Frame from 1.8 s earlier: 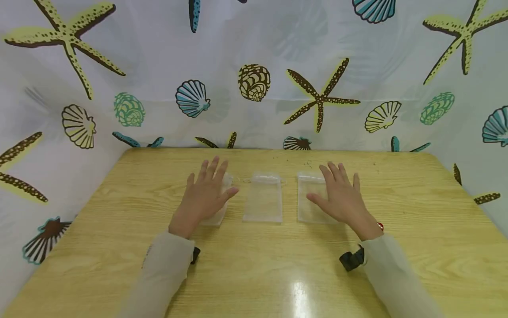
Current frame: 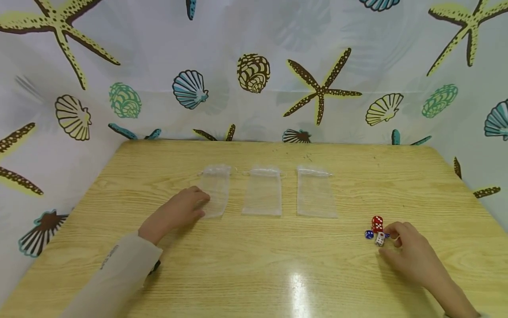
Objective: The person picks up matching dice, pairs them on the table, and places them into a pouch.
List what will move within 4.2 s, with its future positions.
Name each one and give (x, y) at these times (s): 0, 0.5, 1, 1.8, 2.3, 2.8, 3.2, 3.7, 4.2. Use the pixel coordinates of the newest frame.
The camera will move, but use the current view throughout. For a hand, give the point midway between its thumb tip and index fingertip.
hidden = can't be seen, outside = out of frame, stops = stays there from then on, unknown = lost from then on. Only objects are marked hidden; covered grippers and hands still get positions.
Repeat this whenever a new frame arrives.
white die: (380, 238) (378, 243) (379, 242) (347, 226) (303, 228) (277, 244) stops
right hand: (355, 234) (349, 236) (351, 236) (323, 220) (283, 222) (261, 237) (262, 239) (278, 234) (322, 234)

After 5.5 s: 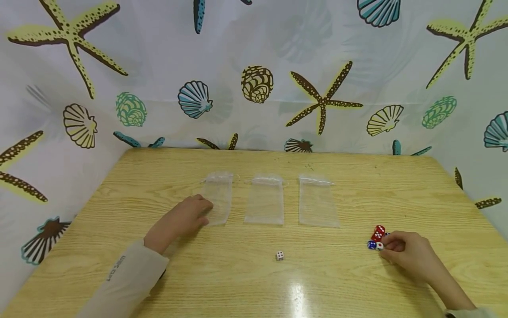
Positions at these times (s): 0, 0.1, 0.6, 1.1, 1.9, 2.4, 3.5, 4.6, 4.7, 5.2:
white die: (379, 246) (379, 246) (376, 238) (329, 241) (289, 253) stops
sheer white drawstring pouch: (217, 199) (217, 199) (217, 199) (217, 199) (217, 199) (218, 201) (215, 204) (252, 198) (262, 199) (288, 200)
left hand: (204, 208) (203, 208) (202, 208) (203, 207) (203, 208) (203, 209) (197, 206) (239, 196) (244, 197) (259, 205)
right hand: (354, 241) (353, 241) (349, 234) (309, 235) (273, 245) (273, 244) (274, 224) (275, 198) (275, 197) (279, 191)

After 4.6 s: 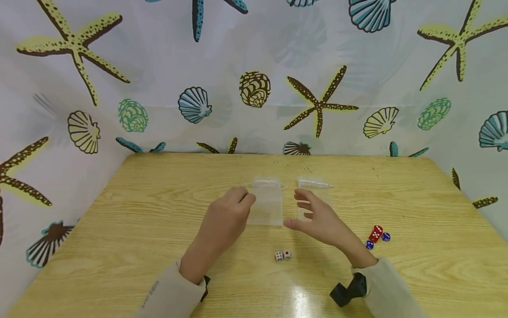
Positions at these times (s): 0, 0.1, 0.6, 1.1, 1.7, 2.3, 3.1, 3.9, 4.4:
sheer white drawstring pouch: (250, 200) (261, 200) (286, 201) (293, 206) (297, 213) (289, 217) (276, 221) (283, 217) (285, 212)
left hand: (238, 198) (243, 198) (257, 206) (266, 215) (270, 220) (245, 189) (251, 195) (261, 205) (263, 205)
right hand: (273, 199) (274, 198) (277, 192) (286, 190) (293, 188) (286, 191) (283, 190) (281, 200) (280, 200)

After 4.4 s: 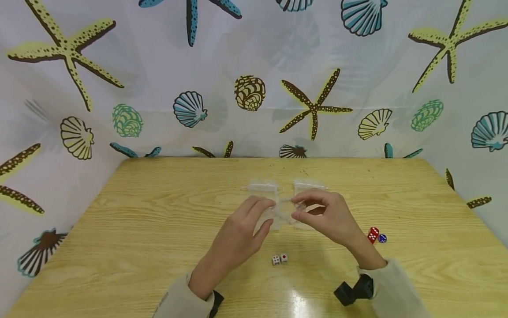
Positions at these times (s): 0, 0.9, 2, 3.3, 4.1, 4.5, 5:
white die: (283, 258) (283, 258) (283, 258) (284, 258) (289, 241) (288, 218) (277, 214)
sheer white drawstring pouch: (281, 216) (278, 211) (270, 212) (266, 211) (267, 211) stops
left hand: (259, 208) (257, 206) (248, 204) stops
right hand: (276, 203) (268, 203) (265, 208) (266, 251) (271, 234) (270, 214) (261, 210)

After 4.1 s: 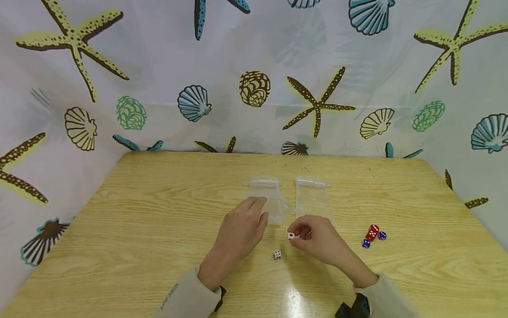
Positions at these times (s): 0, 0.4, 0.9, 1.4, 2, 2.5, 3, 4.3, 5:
white die: (278, 254) (278, 254) (278, 254) (278, 254) (278, 254) (278, 254) (278, 254) (284, 244) (283, 215)
white die: (291, 236) (292, 214) (281, 209) (285, 212) (272, 210) (271, 210) (271, 211) (272, 211) hidden
sheer white drawstring pouch: (270, 206) (270, 207) (273, 208) (277, 212) stops
right hand: (274, 229) (274, 210) (264, 205) (267, 207) (270, 207) (276, 215) (267, 241) (267, 237) (267, 211)

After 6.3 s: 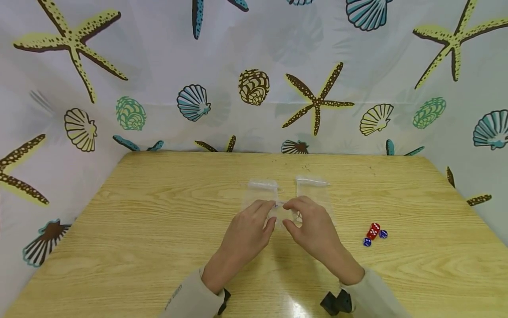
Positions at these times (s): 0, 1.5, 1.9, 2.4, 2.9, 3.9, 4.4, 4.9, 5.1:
white die: hidden hidden hidden hidden hidden (271, 221) (238, 206) (225, 219) (211, 215)
white die: hidden hidden hidden hidden hidden (259, 218) (226, 204) (213, 220) (199, 215)
sheer white drawstring pouch: (279, 214) (280, 214) (280, 213) (279, 212) (275, 210) (266, 203) (233, 192) (216, 204) (205, 200)
left hand: (260, 207) (250, 198) (246, 202) (240, 201) (228, 196) (214, 173) (181, 166) (162, 166) (156, 164)
right hand: (268, 209) (285, 195) (288, 199) (294, 202) (304, 199) (297, 170) (263, 165) (240, 170) (235, 170)

